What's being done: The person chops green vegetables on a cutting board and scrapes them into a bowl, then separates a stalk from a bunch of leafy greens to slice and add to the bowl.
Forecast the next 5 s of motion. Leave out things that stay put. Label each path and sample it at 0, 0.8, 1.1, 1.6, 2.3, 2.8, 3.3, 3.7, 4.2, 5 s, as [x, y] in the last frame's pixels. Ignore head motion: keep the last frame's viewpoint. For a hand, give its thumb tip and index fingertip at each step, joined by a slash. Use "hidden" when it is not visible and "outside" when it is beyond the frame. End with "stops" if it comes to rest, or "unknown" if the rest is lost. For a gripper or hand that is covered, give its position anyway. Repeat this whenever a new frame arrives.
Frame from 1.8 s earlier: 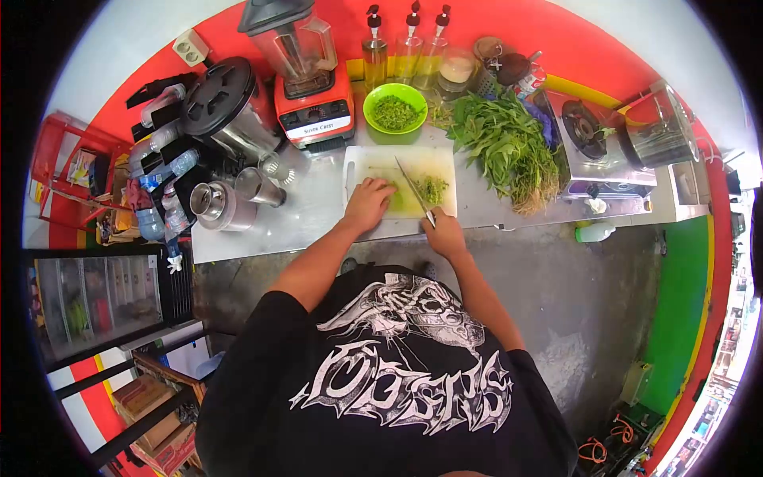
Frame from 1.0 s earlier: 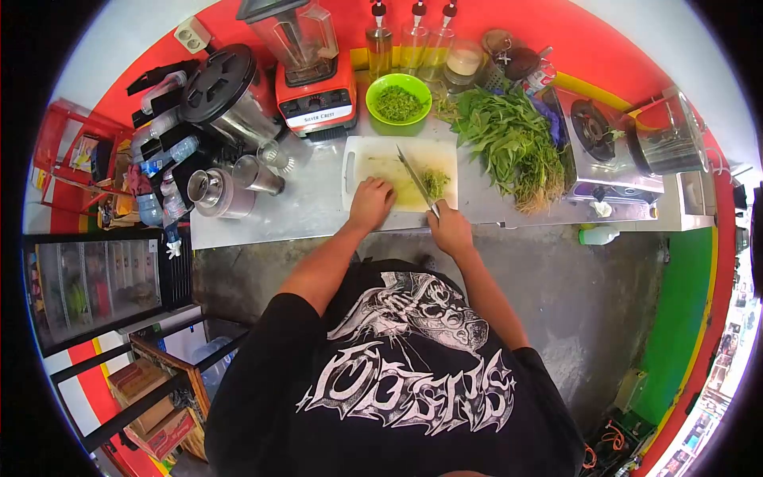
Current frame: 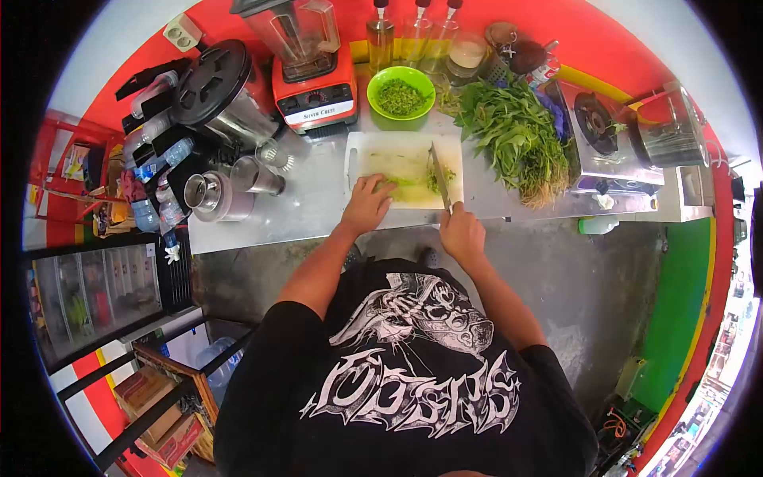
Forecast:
kitchen knife: [441, 179] [410, 170] [409, 172] [405, 164] [404, 167] [402, 166] stops
right hand: [444, 211]/[455, 211] [417, 202]/[426, 200] [417, 202]/[424, 199] [409, 191]/[419, 190] [408, 198]/[419, 191] [408, 201]/[417, 187] [408, 202]/[415, 191] [411, 192]/[419, 182] [409, 201]/[416, 189] [405, 200]/[412, 189]

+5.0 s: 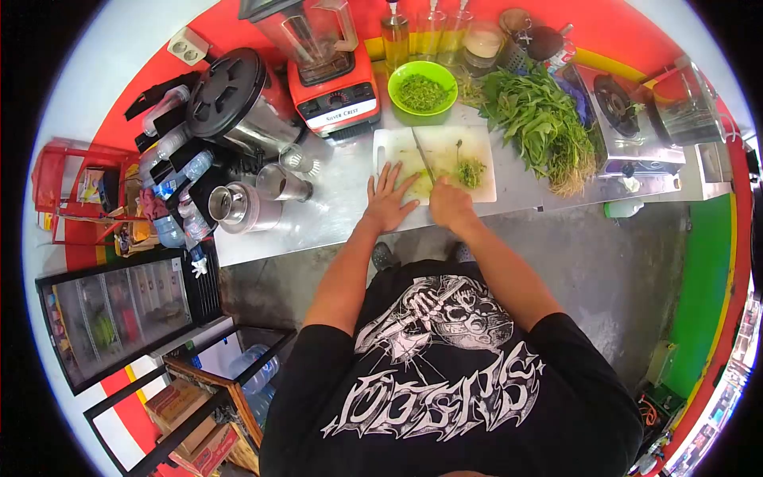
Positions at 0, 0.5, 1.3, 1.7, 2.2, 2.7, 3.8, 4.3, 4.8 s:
kitchen knife: [426, 162] [424, 168] [422, 168] [421, 164] [420, 167] [418, 163] [415, 165] [413, 168] [454, 170]
right hand: [438, 196]/[443, 185] [435, 205]/[442, 193] [431, 204]/[439, 195] [433, 200]/[441, 184] [420, 203]/[439, 190] [424, 200]/[436, 188] [423, 202]/[436, 190] [421, 196]/[431, 191] [454, 200]/[465, 194]

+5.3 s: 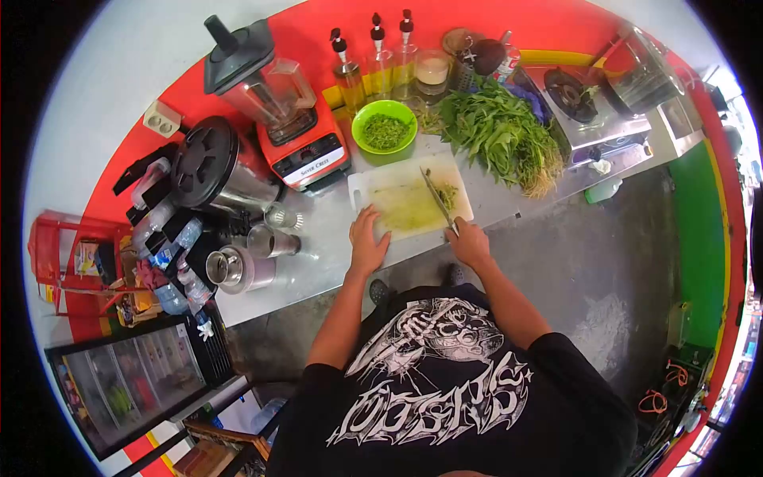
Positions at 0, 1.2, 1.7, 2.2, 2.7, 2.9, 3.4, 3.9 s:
kitchen knife: [439, 200] [479, 204] [480, 186] [440, 166] [413, 151] [412, 146] [396, 127] [398, 155]
white cutting board: [410, 197] [418, 206] [422, 194] [392, 187] [385, 173] [387, 174] [394, 173] [388, 183]
chopped green vegetables: [445, 196] [456, 195] [456, 176] [429, 157] [401, 134] [398, 135] [387, 121] hidden
left hand: [386, 232]/[378, 212] [377, 222]/[380, 214] [385, 221]/[391, 200] [363, 234]/[365, 205] [384, 229]/[371, 207] [392, 233]/[378, 210] [401, 225]/[383, 205] [396, 233]/[377, 212]
right hand: [449, 228]/[458, 223] [483, 230]/[488, 227] [487, 219]/[491, 216] [458, 181]/[459, 172] [448, 147]/[449, 140] [445, 141]/[445, 134] [421, 124]/[423, 121] [432, 153]/[432, 146]

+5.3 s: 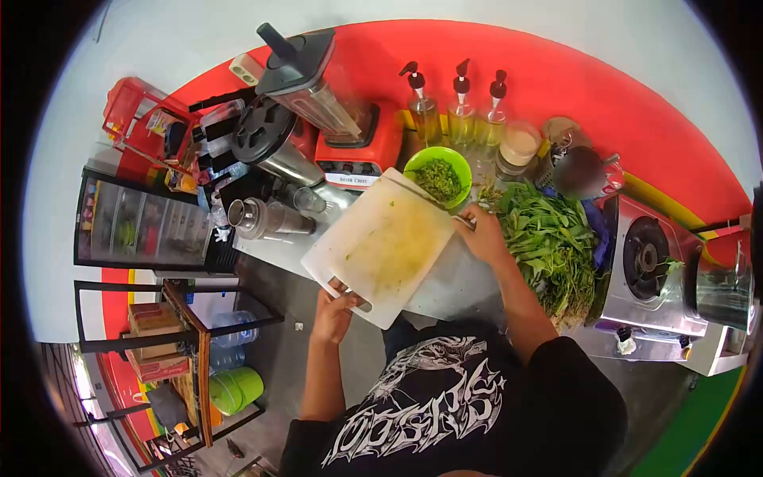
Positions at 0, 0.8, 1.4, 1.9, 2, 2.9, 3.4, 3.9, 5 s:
kitchen knife: [429, 200] [437, 201] [433, 183] [428, 171] [424, 172] [456, 217] [448, 184] [433, 178] [449, 213]
white cutting board: [381, 247] [383, 247] [382, 246] [391, 261] [393, 263] [402, 250] [386, 252] [398, 256] [379, 241]
left hand: [353, 298]/[356, 269] [355, 299]/[358, 268] [351, 299]/[357, 267] [346, 279]/[355, 262] [350, 276]/[359, 261] [355, 263]/[361, 245] [339, 269]/[343, 251] [353, 269]/[358, 250] [337, 252]/[344, 234]
right hand: [454, 221]/[465, 218] [458, 218]/[465, 216] [458, 204]/[461, 209] [442, 189]/[440, 198] [439, 188]/[437, 198] [473, 233]/[476, 252] [467, 224]/[471, 216] [457, 219]/[455, 189] [471, 236]/[471, 217]

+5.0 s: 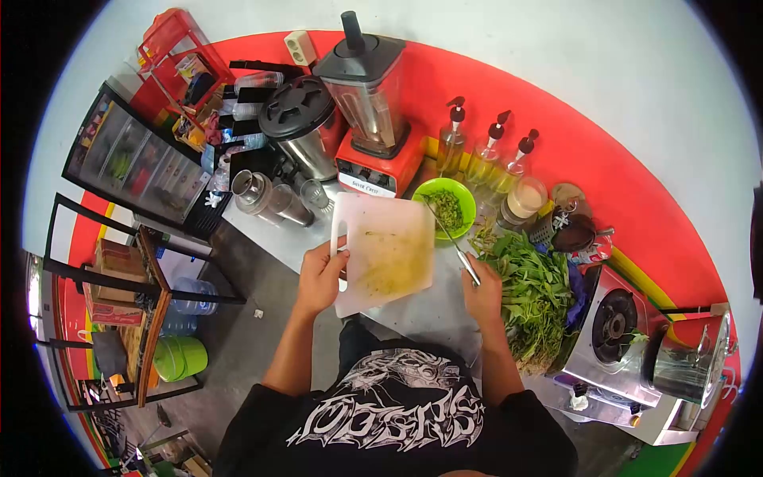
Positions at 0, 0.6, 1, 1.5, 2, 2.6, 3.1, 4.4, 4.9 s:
kitchen knife: [453, 243] [463, 259] [472, 313] [412, 317] [431, 289] [450, 303] stops
white cutting board: [384, 252] [389, 248] [432, 291] [403, 279] stops
left hand: [343, 250]/[353, 235] [345, 242]/[358, 227] [392, 271]/[406, 266] [363, 254]/[371, 252] [353, 252]/[361, 242] [443, 276]/[450, 276] [531, 345]/[526, 343] [528, 337]/[526, 332] [529, 328]/[531, 325]
right hand: [466, 269]/[470, 252] [471, 284]/[480, 274] [467, 333]/[482, 330] [413, 338]/[431, 332] [418, 320]/[432, 313] [519, 358]/[529, 356] [522, 374]/[529, 366] [534, 343]/[534, 340] [540, 353]/[537, 350]

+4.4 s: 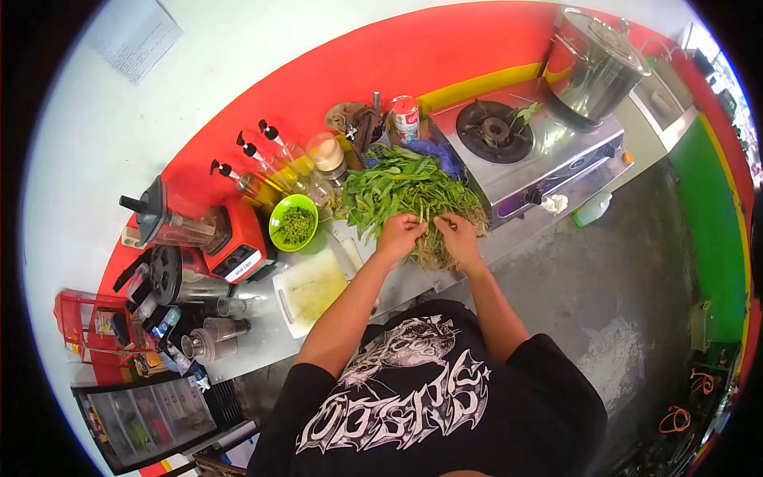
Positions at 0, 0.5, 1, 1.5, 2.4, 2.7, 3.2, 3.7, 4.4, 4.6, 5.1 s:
kitchen knife: [342, 259] [342, 259] [342, 259] [342, 259] [342, 259] [338, 267] [340, 262] [341, 256] [323, 286] [325, 288] [321, 282]
single leafy green stalk: [422, 215] [408, 205] [371, 186] [324, 182] [291, 294] [295, 301] [293, 308] [289, 302] stops
left hand: [425, 220]/[423, 219] [408, 216]/[411, 212] [357, 201]/[365, 199] [316, 214]/[321, 205] [309, 292]/[305, 288] [313, 288]/[314, 285] [319, 298]/[317, 296] [320, 292]/[322, 282] stops
right hand: [437, 217]/[438, 216] [457, 217]/[455, 218] [478, 196]/[474, 197] [462, 200]/[475, 183] [347, 256]/[348, 238] [344, 282]/[351, 269] [357, 274]/[358, 260] [361, 268]/[358, 256] [346, 302]/[339, 283] [348, 309]/[339, 287] [341, 302]/[334, 279]

